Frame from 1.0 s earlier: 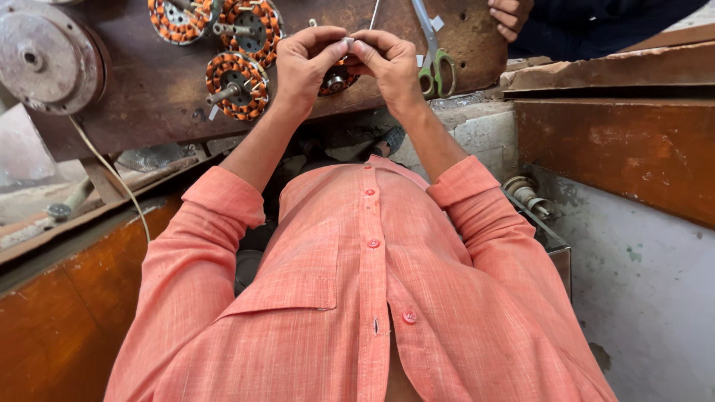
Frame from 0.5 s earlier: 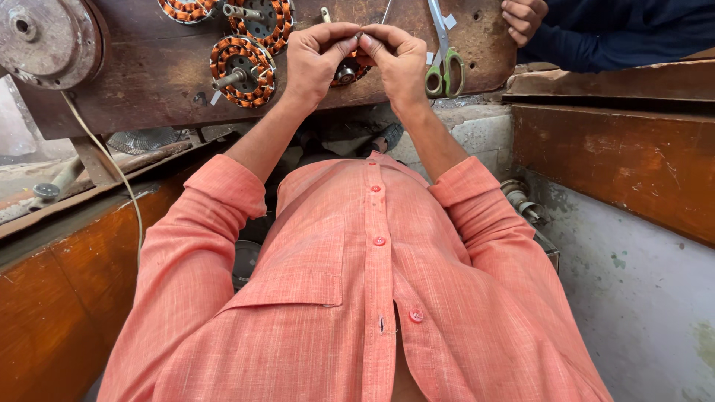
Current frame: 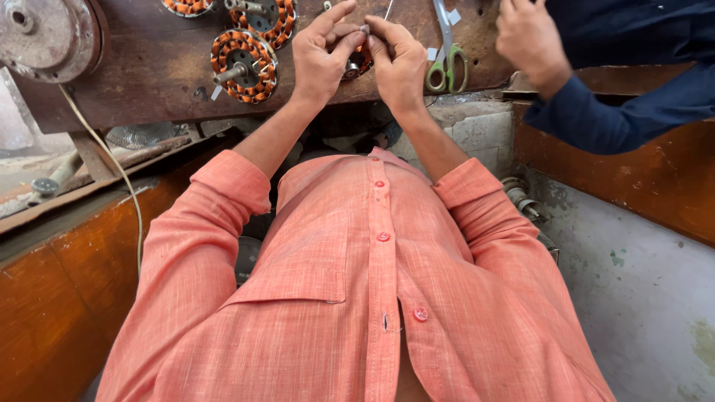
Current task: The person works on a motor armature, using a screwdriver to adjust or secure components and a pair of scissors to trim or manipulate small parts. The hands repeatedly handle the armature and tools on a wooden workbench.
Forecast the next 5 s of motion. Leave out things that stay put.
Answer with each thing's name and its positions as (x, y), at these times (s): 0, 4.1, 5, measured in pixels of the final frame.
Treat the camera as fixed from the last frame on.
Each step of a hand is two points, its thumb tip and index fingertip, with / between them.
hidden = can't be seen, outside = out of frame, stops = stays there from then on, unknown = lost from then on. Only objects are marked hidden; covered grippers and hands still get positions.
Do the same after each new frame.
copper-wound motor armature with shaft: (352, 59) (341, 70) (356, 54)
left hand: (361, 32)/(355, 3) (347, 58)/(348, 56) (354, 71)/(350, 51)
right hand: (370, 36)/(367, 16) (363, 53)/(368, 57) (368, 63)/(375, 44)

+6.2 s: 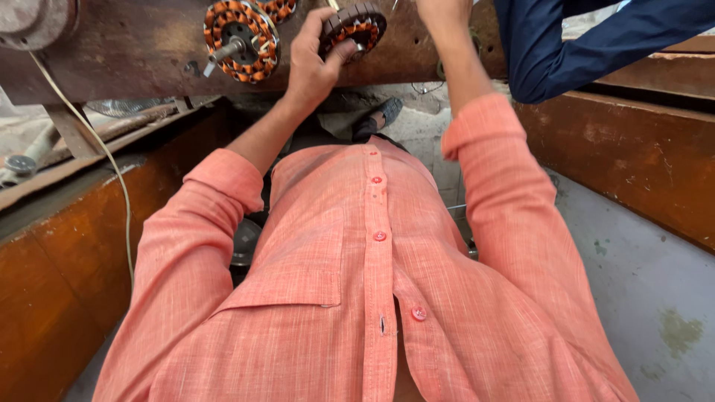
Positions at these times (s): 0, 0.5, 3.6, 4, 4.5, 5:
copper-wound motor armature with shaft: (353, 32) (335, 35) (348, 42) (353, 40) (364, 49) (364, 49)
green-handled scissors: (456, 34) (456, 34) (456, 34) (456, 34) (456, 34) (448, 22)
small white insulation paper piece: hidden hidden (437, 35) (419, 26) (391, 13) outside
left hand: (351, 40)/(336, 9) (346, 38)/(336, 15) (343, 39)/(336, 18) (342, 34)/(338, 7) (382, 15)/(372, 14) (351, 0)/outside

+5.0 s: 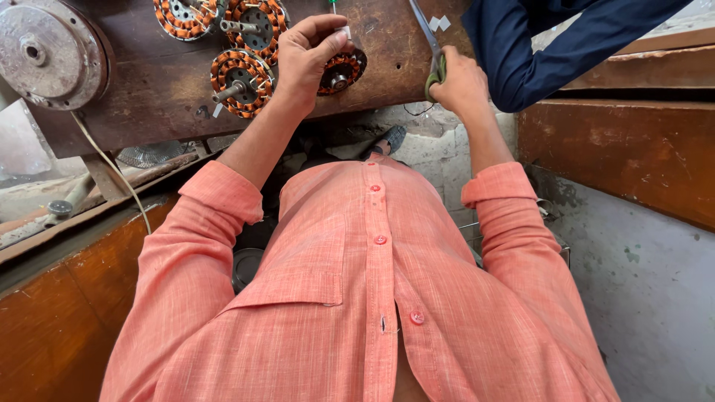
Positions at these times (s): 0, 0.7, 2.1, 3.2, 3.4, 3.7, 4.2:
green-handled scissors: (435, 50) (368, 61) (403, 57) stops
small white insulation paper piece: (346, 32) (352, 32) (363, 42) (362, 43) (362, 43) (361, 44) (362, 62)
left hand: (343, 36)/(345, 21) (346, 32)/(350, 20) (355, 42)/(357, 29) (356, 48)/(358, 34) (360, 49)/(354, 22) (358, 49)/(345, 16) (345, 70)/(339, 44)
right hand: (434, 83)/(445, 48) (350, 116)/(374, 52) (370, 43)/(362, 33) (368, 45)/(362, 37) (370, 43)/(364, 37) (367, 51)/(363, 31) (367, 68)/(368, 62)

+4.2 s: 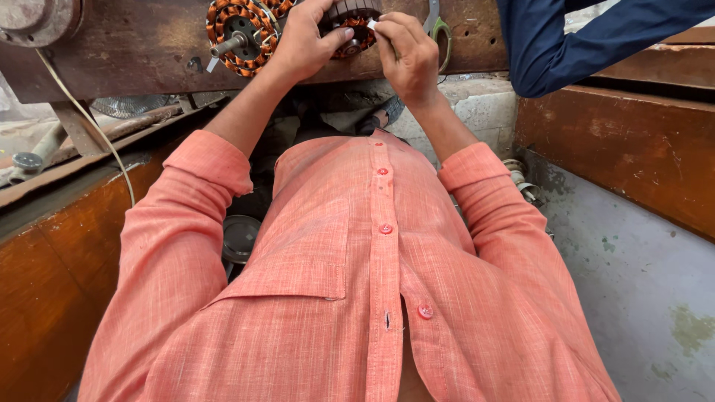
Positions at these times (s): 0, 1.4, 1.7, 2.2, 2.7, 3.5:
copper-wound motor armature with shaft: (350, 25) (344, 41) (345, 39) (343, 37) (344, 33) (350, 20)
small white insulation paper piece: (372, 23) hidden (356, 27) hidden hidden hidden
left hand: (352, 31)/outside (349, 27)/(342, 20) (350, 28)/(342, 16) (349, 28)/(344, 15) (353, 29)/(349, 10) (350, 26)/(349, 7)
right hand: (378, 31)/(379, 23) (359, 33)/(352, 22) (359, 26)/(357, 18) (358, 25)/(357, 18) (366, 24)/(369, 8) (361, 23)/(370, 20)

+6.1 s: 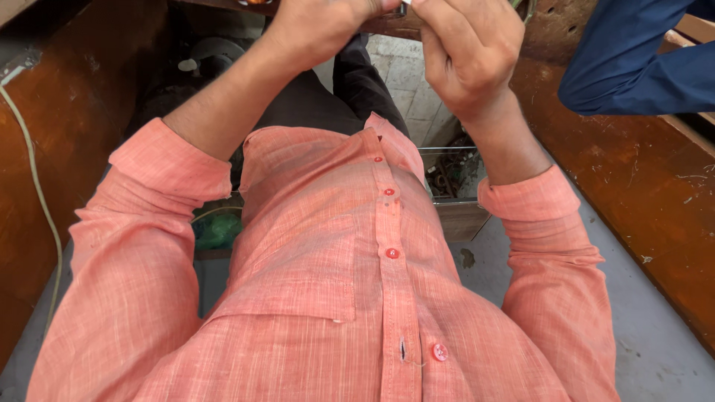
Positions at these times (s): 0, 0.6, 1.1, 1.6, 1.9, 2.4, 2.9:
copper-wound motor armature with shaft: (393, 6) (423, 100) (403, 38) (426, 65) (444, 113) (490, 190) (480, 188)
green-handled screwdriver: hidden hidden hidden outside (615, 187) (568, 324) (580, 273)
small white insulation paper piece: (407, 2) (397, 211) hidden hidden hidden hidden hidden
left hand: (393, 2)/outside (379, 111)/(409, 70) (398, 58)/(410, 11) (413, 87)/(425, 42) (429, 137)/(445, 88) (461, 213)/(487, 168) (459, 215)/(481, 170)
right hand: (423, 10)/(420, 3) (399, 207)/(402, 221) unknown

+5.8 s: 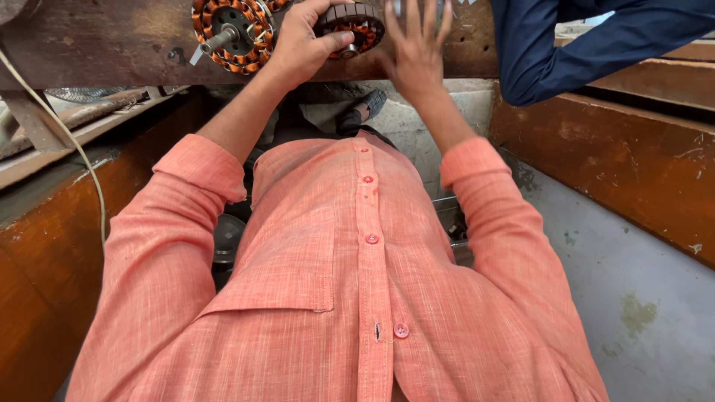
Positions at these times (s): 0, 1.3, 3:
left hand: (351, 34)/(354, 6) (332, 46)/(325, 59) (330, 50)/(320, 64)

